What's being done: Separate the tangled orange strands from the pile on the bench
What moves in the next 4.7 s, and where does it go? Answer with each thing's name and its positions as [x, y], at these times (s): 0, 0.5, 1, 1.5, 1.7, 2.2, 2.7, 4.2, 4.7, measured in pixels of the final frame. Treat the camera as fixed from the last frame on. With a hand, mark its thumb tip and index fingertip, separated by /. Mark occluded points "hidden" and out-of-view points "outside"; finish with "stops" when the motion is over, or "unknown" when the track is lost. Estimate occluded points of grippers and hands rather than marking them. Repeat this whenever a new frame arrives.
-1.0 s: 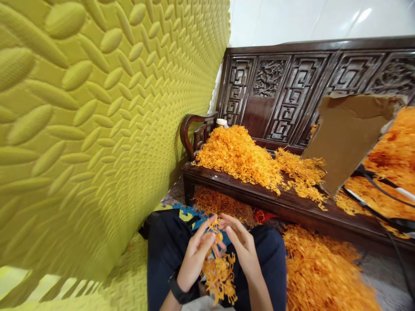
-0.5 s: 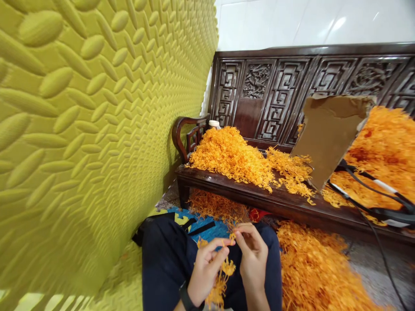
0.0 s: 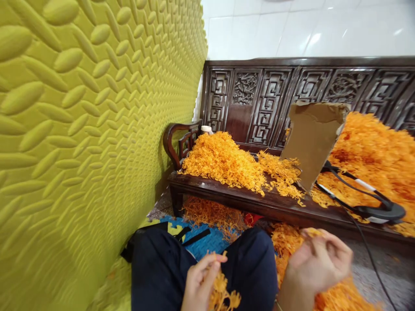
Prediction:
tangled bunch of orange strands: [222, 294] [202, 288] [208, 248] [214, 289] [216, 284] [210, 269] hidden [205, 281] [219, 292]
small orange strand piece: hidden hidden hidden [223, 239] [239, 246] [249, 248] [299, 234] hidden hidden
left hand: [220, 259]/[226, 260] [190, 242]/[187, 227] [198, 231]/[192, 210] [219, 251]/[222, 246] [234, 259]/[238, 251] [239, 264]/[245, 254] unknown
right hand: [311, 234]/[321, 242] [234, 170]/[236, 166] [213, 229]/[208, 220] [228, 235]/[227, 237] [246, 240]/[247, 241] [252, 238]/[255, 241] [289, 234]/[299, 236] [214, 237]/[210, 239] [294, 232]/[303, 236]

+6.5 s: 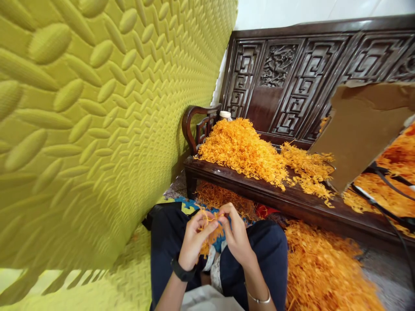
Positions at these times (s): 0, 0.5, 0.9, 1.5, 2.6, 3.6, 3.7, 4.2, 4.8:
tangled bunch of orange strands: [209, 233] [213, 258] [211, 225] [209, 231] [206, 233] [212, 200] [219, 194] [221, 195] [195, 204]
left hand: [216, 221]/[213, 223] [204, 230]/[209, 243] [183, 209]/[198, 197] [194, 211]/[200, 202] [190, 225]/[180, 248] [240, 241]/[232, 258] [235, 236]/[235, 246] [196, 223]/[211, 217] [212, 213]/[209, 203]
right hand: [223, 215]/[221, 219] [357, 203]/[365, 214] [258, 152]/[263, 145] [215, 218]/[217, 222] unknown

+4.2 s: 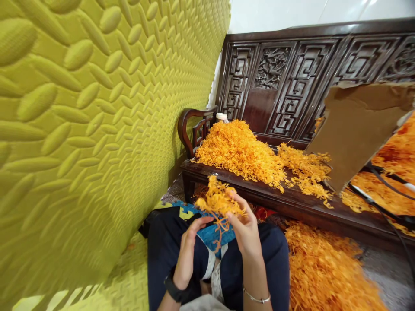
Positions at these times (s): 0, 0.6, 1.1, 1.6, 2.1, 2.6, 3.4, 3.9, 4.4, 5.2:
tangled bunch of orange strands: [219, 200] [193, 211] [206, 212] [206, 235] [191, 212] [196, 211] [232, 245] [206, 219] [205, 210] [241, 226]
small orange strand piece: hidden hidden [228, 213] [312, 206] hidden hidden hidden hidden hidden hidden
small orange strand piece: hidden hidden hidden hidden hidden [219, 211] [283, 210] [259, 143] hidden hidden
left hand: [193, 232]/[209, 224] [211, 220]/[207, 209] [216, 225]/[208, 241] [219, 250]/[213, 257] [205, 223]/[196, 240] [213, 226]/[212, 230] [236, 257]/[237, 256] [220, 235]/[226, 237] [218, 223]/[218, 229] [241, 256]/[243, 271]
right hand: [227, 212]/[231, 196] [217, 228]/[221, 206] [233, 213]/[232, 218] [312, 207]/[316, 214] [250, 155]/[254, 149] [224, 213]/[222, 214] [294, 210]/[300, 217] [254, 142]/[261, 138] [219, 220]/[216, 209] [270, 196]/[272, 197]

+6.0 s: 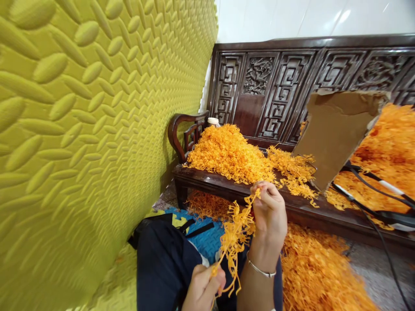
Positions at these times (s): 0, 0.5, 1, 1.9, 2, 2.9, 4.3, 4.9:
tangled bunch of orange strands: [236, 233] [214, 233] [207, 216] [194, 208] [195, 208] [219, 237] [196, 225] [219, 236]
small orange strand piece: [257, 193] [276, 132] hidden hidden hidden hidden hidden hidden
small orange strand piece: hidden hidden hidden hidden hidden hidden [216, 217] [237, 197]
left hand: [220, 270]/[224, 301] [193, 244]/[198, 260] [201, 230]/[203, 224] [195, 219]/[199, 244] [196, 219]/[199, 244] [208, 253]/[204, 294] [183, 234]/[190, 268] [204, 256]/[204, 300]
right hand: [258, 187]/[261, 191] [274, 134]/[280, 130] [249, 143]/[247, 142] [191, 211]/[189, 207] [200, 206]/[197, 203] [257, 198]/[259, 199] [216, 222]/[216, 216] [243, 196]/[247, 196]

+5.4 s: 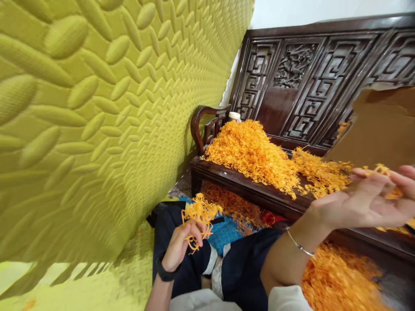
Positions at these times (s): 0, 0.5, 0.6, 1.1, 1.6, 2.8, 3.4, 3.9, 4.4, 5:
tangled bunch of orange strands: [200, 214] [201, 214] [203, 213] [211, 220] [231, 232] [192, 211] [198, 215] [188, 247] [192, 218] [195, 223]
small orange strand piece: hidden hidden hidden hidden hidden hidden [215, 203] [300, 187] [311, 176] [323, 163]
left hand: [189, 222]/[201, 247] [192, 221]/[203, 245] [195, 220]/[204, 244] [201, 227]/[204, 258] [218, 241]/[218, 275] [182, 217]/[196, 237] [182, 220]/[193, 248] [178, 233]/[182, 263] [176, 225]/[184, 252] [181, 229]/[184, 259]
right hand: [388, 179]/[391, 180] [245, 178]/[241, 176] [228, 195]/[223, 192] [230, 206]/[229, 209] [252, 201]/[254, 204] [245, 173]/[244, 170] [219, 202]/[218, 203] [304, 186]/[306, 193] unknown

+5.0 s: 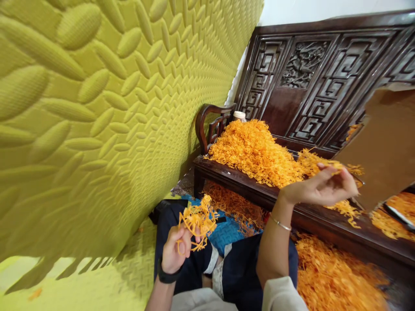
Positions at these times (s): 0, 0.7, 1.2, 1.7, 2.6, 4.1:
tangled bunch of orange strands: [199, 221] [208, 226] [231, 237] [244, 240] [225, 229] [244, 249]
small orange strand piece: hidden hidden [258, 187] [271, 191] [290, 132] hidden
left hand: [184, 227]/[188, 257] [192, 228]/[195, 262] [219, 245]/[221, 261] [227, 248]/[226, 275] [211, 233]/[211, 266] [233, 253]/[241, 267]
right hand: [330, 164]/[329, 159] [215, 204]/[215, 202] [260, 187]/[262, 188] [274, 189]/[277, 196] [286, 133]/[291, 130] [286, 191]/[293, 192]

